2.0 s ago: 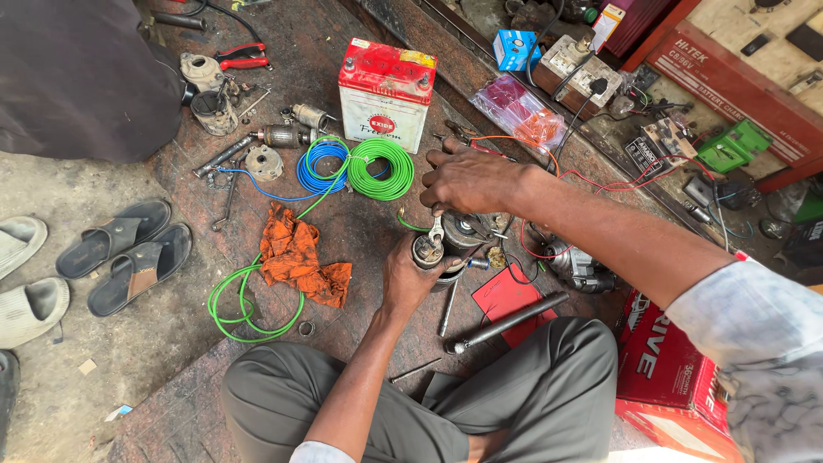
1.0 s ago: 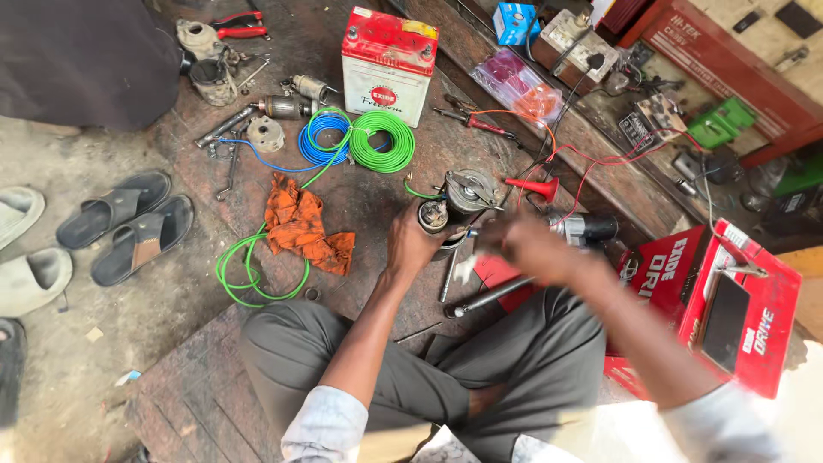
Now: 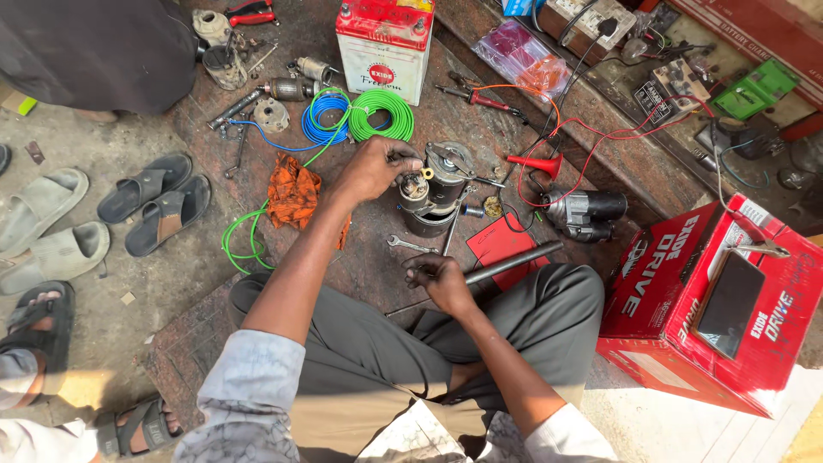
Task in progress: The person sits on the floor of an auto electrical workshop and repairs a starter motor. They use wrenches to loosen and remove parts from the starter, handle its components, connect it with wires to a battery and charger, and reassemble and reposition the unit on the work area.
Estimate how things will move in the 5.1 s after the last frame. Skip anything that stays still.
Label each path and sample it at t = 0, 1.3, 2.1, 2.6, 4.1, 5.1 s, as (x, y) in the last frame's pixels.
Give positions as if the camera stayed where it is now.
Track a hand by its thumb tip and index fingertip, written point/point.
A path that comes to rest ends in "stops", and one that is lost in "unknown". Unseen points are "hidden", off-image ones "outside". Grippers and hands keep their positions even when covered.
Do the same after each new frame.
silver open-end wrench: (413, 244) (413, 244) (413, 244) (413, 244) (413, 244) (469, 219)
left hand: (420, 168)/(417, 159) (416, 166)/(413, 160) (418, 166)/(415, 160) (416, 164)/(414, 159) (426, 180)/(408, 155) (421, 178)/(400, 124)
right hand: (407, 272)/(404, 263) (425, 178)/(424, 159) (418, 183)/(429, 161) (421, 181)/(419, 161) (432, 236)/(432, 231) (495, 227)/(484, 221)

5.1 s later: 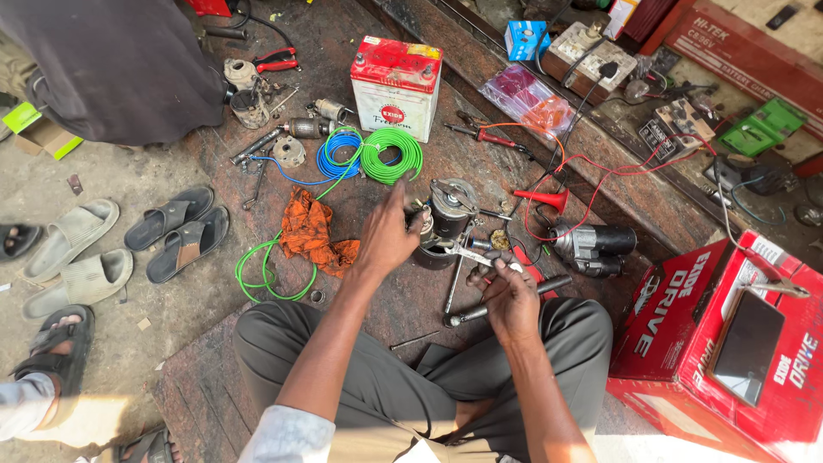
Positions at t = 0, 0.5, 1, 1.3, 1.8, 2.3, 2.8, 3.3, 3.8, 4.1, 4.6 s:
silver open-end wrench: (473, 256) (448, 212) (447, 208) (442, 228) (434, 191) hidden hidden hidden hidden (452, 211) (443, 198)
grey starter motor with short green lead: (441, 212) (437, 212) (437, 211) (440, 212) (439, 213) (432, 230) (454, 209) (451, 207) (450, 211) (439, 213) (438, 214)
left hand: (428, 215)/(408, 164) (430, 228)/(406, 169) (431, 229)/(424, 196) (429, 227)/(422, 197) (437, 237)/(420, 199) (438, 245)/(412, 204) (437, 240)/(417, 203) (437, 246)/(419, 207) (430, 236)/(417, 208) (438, 242)/(418, 208) (440, 239)/(418, 206)
right hand: (501, 264)/(490, 258) (469, 208)/(470, 208) (470, 205)/(475, 207) (445, 238)/(461, 224) (441, 158)/(456, 141) (390, 182)/(401, 157) (377, 210)/(384, 183) (380, 218)/(386, 195) (376, 232)/(387, 211) (467, 194)/(482, 199) (458, 186)/(460, 181)

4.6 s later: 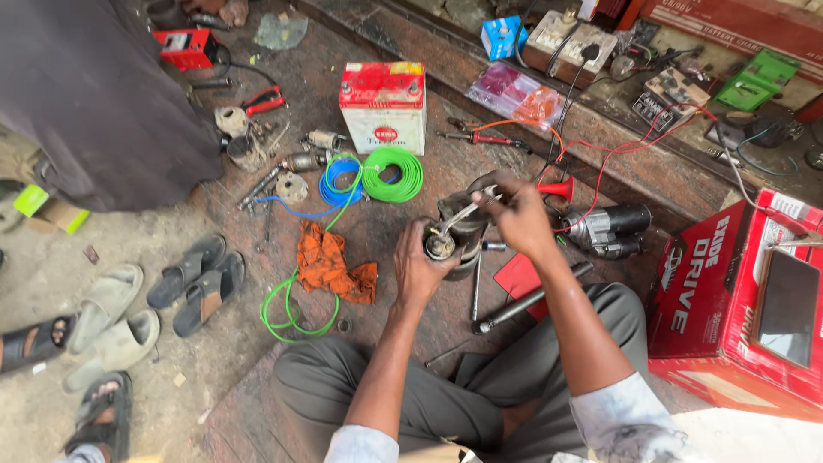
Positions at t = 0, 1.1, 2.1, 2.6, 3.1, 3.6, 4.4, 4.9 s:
silver open-end wrench: (460, 215) (471, 209) (458, 212) (467, 215) (465, 295) (505, 296) stops
orange rag: (331, 265) (331, 265) (331, 265) (331, 265) (331, 265) (331, 265) (331, 265) (418, 290)
left hand: (460, 251)/(432, 223) (470, 240)/(435, 220) (476, 235)/(434, 228) (464, 233)/(434, 222) (453, 265)/(401, 215) (390, 233)/(345, 196) (305, 217)/(268, 209) (413, 266)/(402, 267)
right hand: (471, 198)/(471, 193) (487, 206)/(499, 210) (471, 207)/(479, 189) (469, 214)/(484, 199) (485, 292)/(497, 268) (417, 249)/(494, 206) (489, 283)/(511, 251) (437, 306)/(431, 286)

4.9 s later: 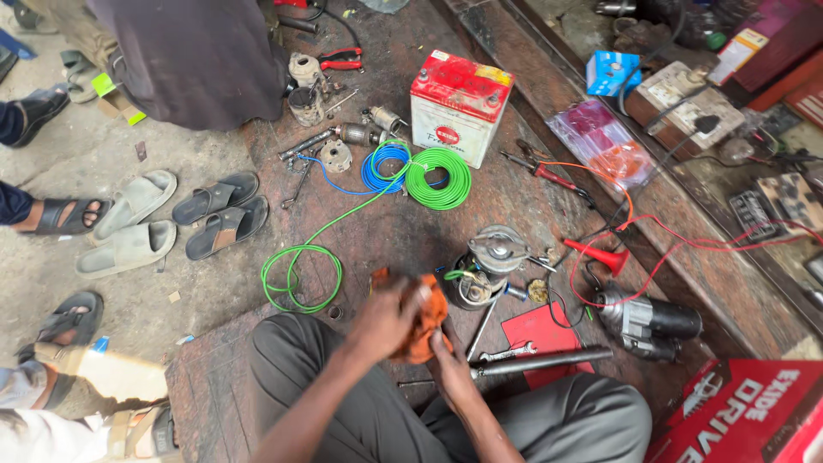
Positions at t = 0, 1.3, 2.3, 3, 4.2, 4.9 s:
orange rag: (418, 315) (404, 265) (422, 280) (420, 305) stops
left hand: (421, 291)/(411, 284) (390, 268)/(380, 254) (413, 291)/(410, 266) (195, 308)/(161, 295) outside (418, 254)/(391, 221)
right hand: (432, 336)/(435, 311) (538, 184)/(555, 149) (439, 351)/(456, 316) (553, 354)/(570, 336) (659, 324)/(643, 302) (626, 320)/(600, 300)

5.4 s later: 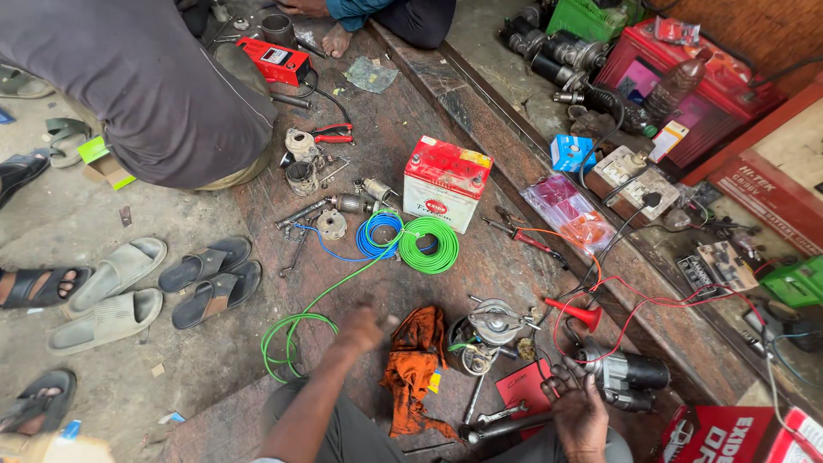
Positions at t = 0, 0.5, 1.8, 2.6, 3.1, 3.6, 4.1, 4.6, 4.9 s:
orange rag: (414, 369) (384, 285) stops
green wire coil: (428, 244) (428, 244) (428, 244) (428, 244) (433, 246) (426, 271) (426, 271) (426, 271) (419, 313)
red and white Exide battery: (445, 183) (445, 183) (445, 183) (445, 183) (445, 183) (445, 183) (443, 184) (417, 235) (422, 232)
thin red wire: (642, 301) (642, 301) (637, 313) (692, 312) (647, 299) stops
left hand: (395, 326)/(371, 313) (375, 304)/(353, 285) (379, 305)/(351, 280) (385, 306)/(357, 283) (428, 270)/(411, 239) (434, 233)/(420, 227) (488, 189)/(460, 152) (441, 195)/(408, 193) (434, 338)/(428, 327)
right hand: (594, 376)/(566, 360) (592, 388)/(572, 370) (596, 348)/(602, 342) (705, 329)/(704, 334) (559, 390)/(578, 368) (519, 382)/(552, 346) (451, 353)/(526, 310) (459, 339)/(518, 301) (458, 335)/(508, 302)

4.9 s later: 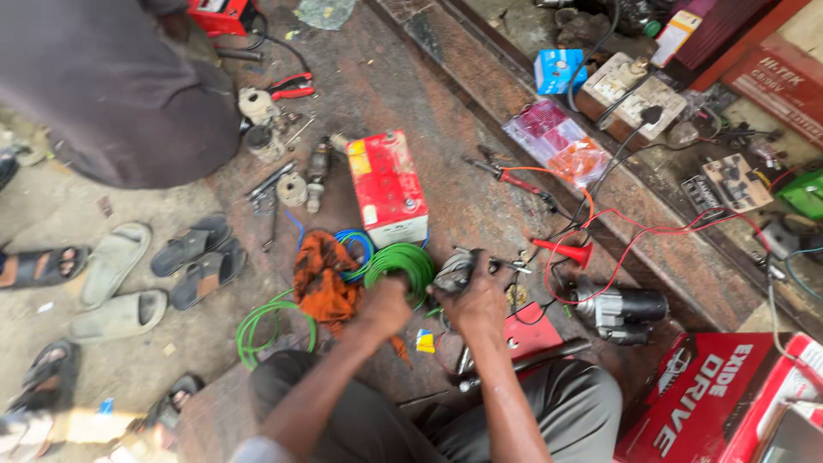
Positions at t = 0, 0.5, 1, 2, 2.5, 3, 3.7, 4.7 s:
silver open-end wrench: (492, 356) (492, 356) (492, 356) (492, 356) (492, 356) (492, 356) (492, 356) (442, 257)
grey starter motor with short green lead: (457, 274) (471, 290) (548, 368) (386, 261) (407, 194) stops
orange rag: (327, 283) (287, 297) (282, 285) stops
green wire coil: (399, 273) (353, 337) (348, 339) (335, 347) stops
red and white Exide battery: (387, 188) (387, 188) (400, 195) (400, 261) stops
left hand: (413, 297)/(409, 285) (358, 323)/(343, 299) (419, 157)/(386, 112) (377, 239)/(380, 219) (423, 170)/(392, 171) (424, 178)/(413, 168) (427, 180)/(403, 165) (433, 178)/(411, 164)
right hand: (430, 295)/(482, 255) (450, 297)/(488, 267) (572, 375)/(604, 345) (428, 290)/(436, 250) (445, 206)/(442, 197) (435, 218)/(435, 207) (522, 261)/(527, 251) (455, 264)/(450, 251)

